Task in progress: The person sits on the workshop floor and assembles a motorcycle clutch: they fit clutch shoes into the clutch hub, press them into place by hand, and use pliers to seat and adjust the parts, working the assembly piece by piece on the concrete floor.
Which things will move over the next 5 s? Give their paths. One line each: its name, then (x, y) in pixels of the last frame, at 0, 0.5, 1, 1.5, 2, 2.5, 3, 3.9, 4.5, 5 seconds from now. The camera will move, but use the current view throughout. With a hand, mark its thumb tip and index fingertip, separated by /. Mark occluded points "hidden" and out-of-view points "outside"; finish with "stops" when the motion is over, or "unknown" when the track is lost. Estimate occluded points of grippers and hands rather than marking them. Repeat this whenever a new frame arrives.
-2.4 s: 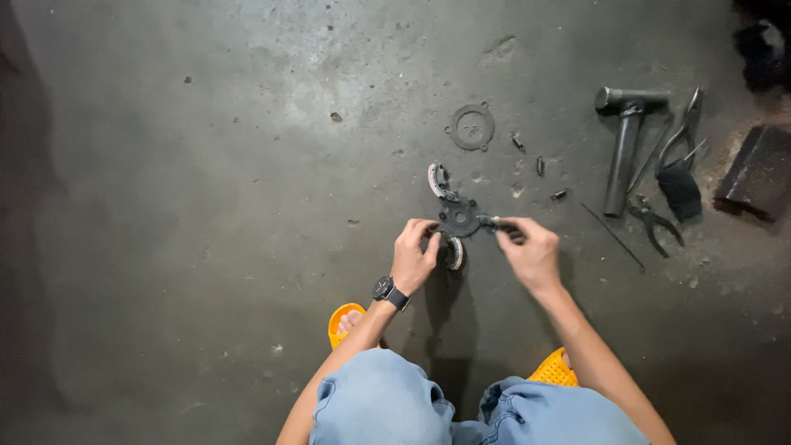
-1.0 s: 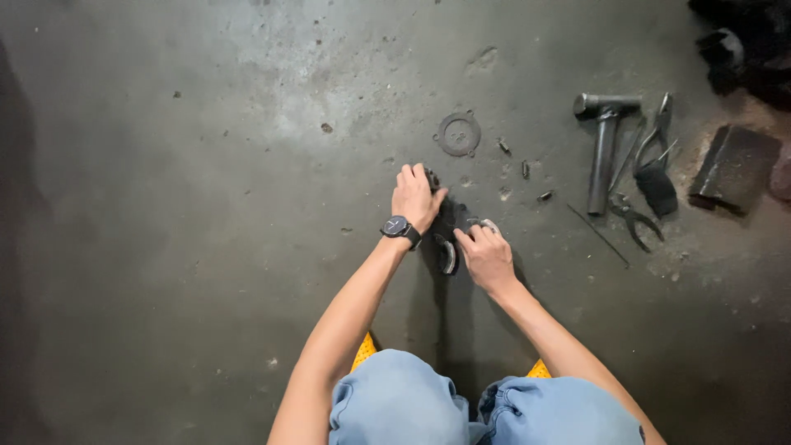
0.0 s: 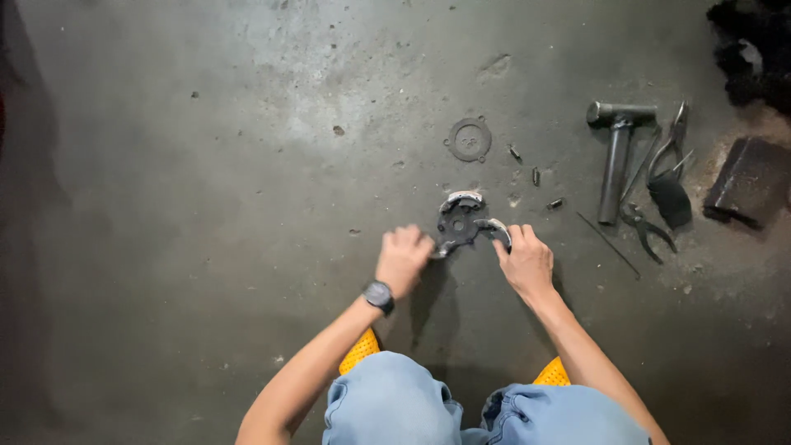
left hand: (415, 253)/(420, 235) (429, 231)/(420, 209) (451, 257)/(424, 204) (453, 261)/(426, 205) (456, 267)/(456, 203) (423, 232)/(427, 205) (445, 269)/(441, 246) (455, 260)/(444, 198) (442, 270)/(451, 205) (456, 268)/(453, 206)
right hand: (495, 242)/(508, 233) (468, 265)/(468, 263) (479, 205)/(490, 195) (477, 218)/(484, 213) (498, 233)/(509, 222) (468, 262)/(478, 257) (495, 233)/(501, 216) (492, 227)/(496, 220) (495, 232)/(506, 221) (493, 232)/(505, 234)

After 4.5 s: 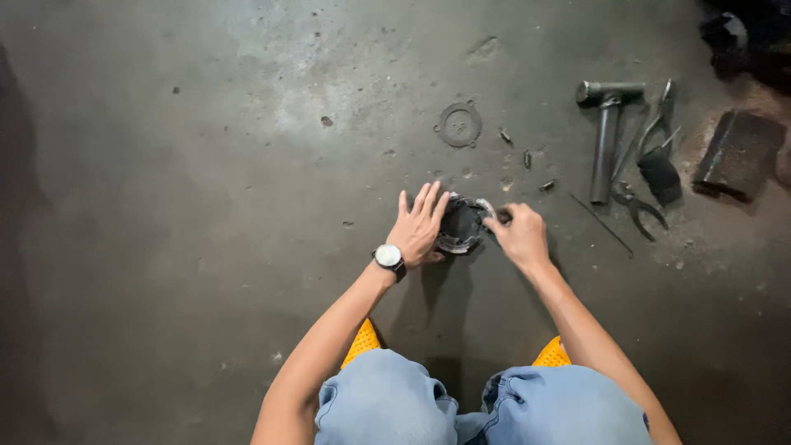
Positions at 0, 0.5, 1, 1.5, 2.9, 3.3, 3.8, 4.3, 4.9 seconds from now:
round clutch assembly with three shoes: (460, 224) (464, 222) (464, 223) (453, 216) (499, 249) (496, 249) (510, 247) (505, 257) (531, 253)
left hand: (438, 259)/(444, 192) (452, 256)/(446, 194) (453, 258)/(445, 195) (399, 231)/(402, 198) (501, 316)/(489, 187) (507, 309)/(496, 189) (508, 314)/(493, 183) (500, 318)/(508, 205) (493, 311)/(490, 211)
right hand: (489, 218)/(500, 206) (488, 219)/(500, 219) (488, 221)/(501, 208) (446, 254)/(441, 194) (531, 288)/(493, 199) (538, 277)/(533, 170) (532, 300)/(506, 192) (509, 305)/(512, 202) (539, 269)/(505, 200)

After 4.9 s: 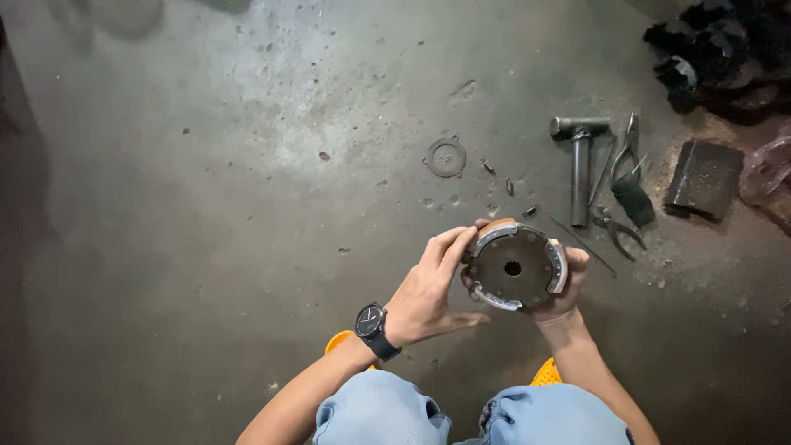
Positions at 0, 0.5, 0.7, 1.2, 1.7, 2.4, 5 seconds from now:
round clutch assembly with three shoes: (514, 266) (487, 247) (455, 228) stops
small dark clutch spring: (529, 211) (529, 211) (529, 211) (504, 225) (479, 238) hidden hidden
left hand: (482, 323)/(473, 227) (463, 284)/(459, 217) (442, 275)/(429, 227) (434, 261)/(427, 233) (450, 260)/(451, 247) (415, 263)/(417, 255) (403, 297)/(400, 283)
right hand: (522, 280)/(489, 219) (504, 246)/(476, 209) (440, 248)/(454, 197) (498, 221)/(492, 196) (488, 245)/(484, 237) (400, 352)/(392, 332) unknown

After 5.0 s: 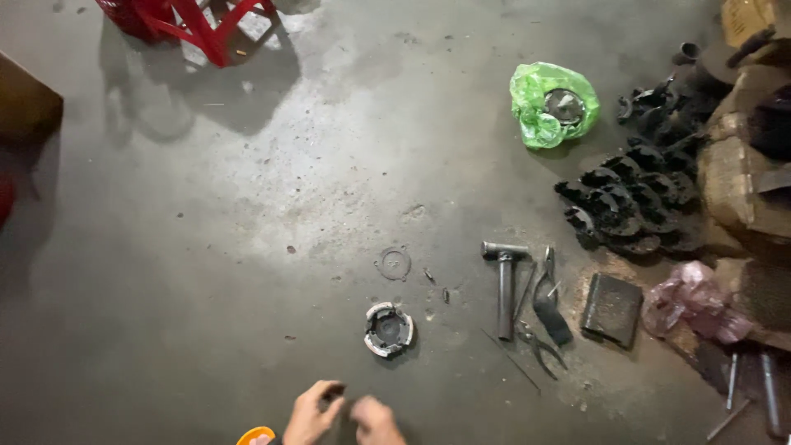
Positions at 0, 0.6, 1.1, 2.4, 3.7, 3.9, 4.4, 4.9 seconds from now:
round clutch assembly with three shoes: (389, 330) (389, 330) (389, 330) (387, 313) (372, 328) (393, 332) (392, 316) (395, 316)
small dark clutch spring: hidden (398, 370) (392, 356) hidden hidden hidden hidden hidden
small dark clutch spring: (429, 274) (429, 274) (429, 274) (429, 274) (429, 274) (429, 274) (397, 357) hidden
left hand: (339, 397)/(339, 381) (390, 374)/(391, 368) (384, 360)/(384, 353) (376, 347)/(381, 307) (382, 356)/(359, 308) (381, 362)/(387, 305) (379, 369)/(390, 352) (385, 337)/(386, 330)

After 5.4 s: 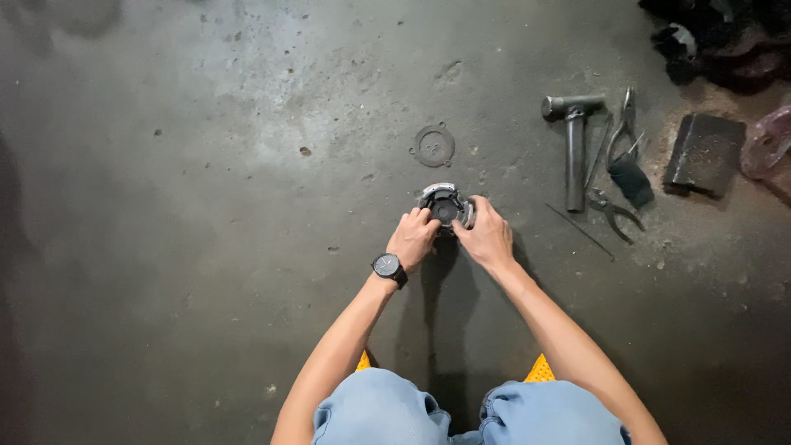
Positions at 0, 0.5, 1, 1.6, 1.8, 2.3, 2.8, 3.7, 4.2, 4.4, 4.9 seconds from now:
round clutch assembly with three shoes: (445, 210) (446, 209) (446, 210) (460, 240) (456, 241) (454, 241) (458, 240) (463, 235) (436, 223) stops
thin metal rod: (581, 230) (581, 230) (581, 230) (542, 235) (481, 235) (466, 236) (458, 251) (499, 267) (465, 260) (462, 253) (463, 248)
left hand: (434, 235)/(436, 226) (434, 232)/(434, 230) (432, 238)/(434, 199) (458, 275)/(443, 216) (451, 264)/(429, 216) (438, 247)/(426, 213) (444, 240)/(435, 219) (462, 255)/(482, 218) (429, 237)/(421, 221) (444, 233)/(437, 230) (446, 235)/(443, 227)
right hand: (456, 219)/(474, 196) (476, 218)/(482, 210) (465, 218)/(481, 204) (554, 245)/(561, 240) (504, 247)/(504, 238) (478, 241)/(484, 236) (467, 261)/(470, 258) (510, 278)/(518, 275) (469, 270)/(475, 269) (466, 263)/(473, 262) (467, 257)/(470, 252)

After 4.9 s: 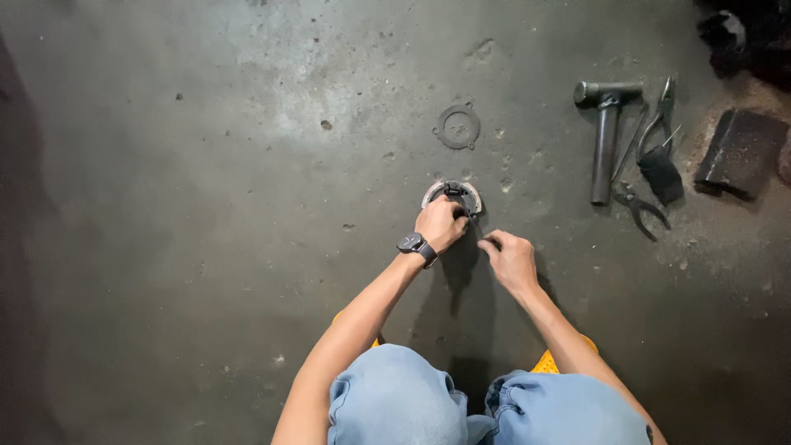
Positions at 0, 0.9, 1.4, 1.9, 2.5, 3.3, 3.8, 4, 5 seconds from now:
thin metal rod: (480, 232) (546, 224) stops
small dark pliers: (639, 208) (678, 217) (484, 231) (464, 212) (463, 205) (462, 209) (469, 210) (471, 211) (462, 213)
left hand: (462, 218)/(459, 211) (446, 178)/(449, 170) (425, 177)/(432, 167) (431, 181)/(437, 168) (440, 193)/(443, 178) (438, 194)/(442, 180) (427, 179)/(430, 163) (424, 179)/(421, 166) (439, 193)/(441, 180)
right hand: (482, 242)/(486, 237) (667, 210)/(671, 206) (502, 221)/(487, 221) (459, 220)/(459, 227) (463, 218)/(470, 229) (452, 227)/(449, 226) (466, 220)/(468, 239) (465, 217)/(466, 236) (460, 222)/(462, 228)

